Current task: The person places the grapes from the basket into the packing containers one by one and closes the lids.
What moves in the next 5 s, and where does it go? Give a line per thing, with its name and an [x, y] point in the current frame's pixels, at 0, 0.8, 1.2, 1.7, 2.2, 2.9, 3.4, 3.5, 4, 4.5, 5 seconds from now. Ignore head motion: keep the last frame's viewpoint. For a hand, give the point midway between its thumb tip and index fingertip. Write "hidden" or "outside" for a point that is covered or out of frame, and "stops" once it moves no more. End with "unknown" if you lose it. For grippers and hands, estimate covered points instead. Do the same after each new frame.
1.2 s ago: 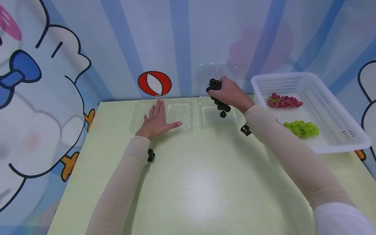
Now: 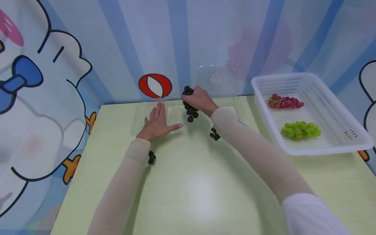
black grape bunch: [190, 104] [181, 108] [179, 109] [177, 110] [176, 111] [172, 114] [172, 114] [172, 114] [173, 116] stops
right hand: [187, 98] [181, 100] [180, 101] [177, 104] [176, 106] [174, 107] [171, 109] [171, 109] [173, 111] [174, 113] [179, 110]

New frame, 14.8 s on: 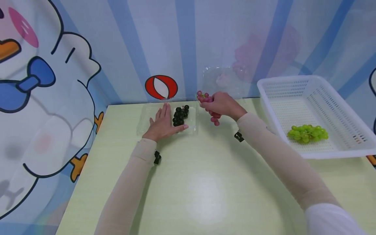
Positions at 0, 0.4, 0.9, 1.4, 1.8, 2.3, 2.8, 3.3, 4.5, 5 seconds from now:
red grape bunch: [210, 106] [201, 110] [195, 111] [188, 113] [187, 112] [186, 113] [186, 113] [186, 113] [187, 113] [189, 115]
right hand: [203, 110] [197, 113] [191, 113] [184, 114] [185, 112] [185, 109] [186, 112] [187, 110] [185, 110] [193, 109]

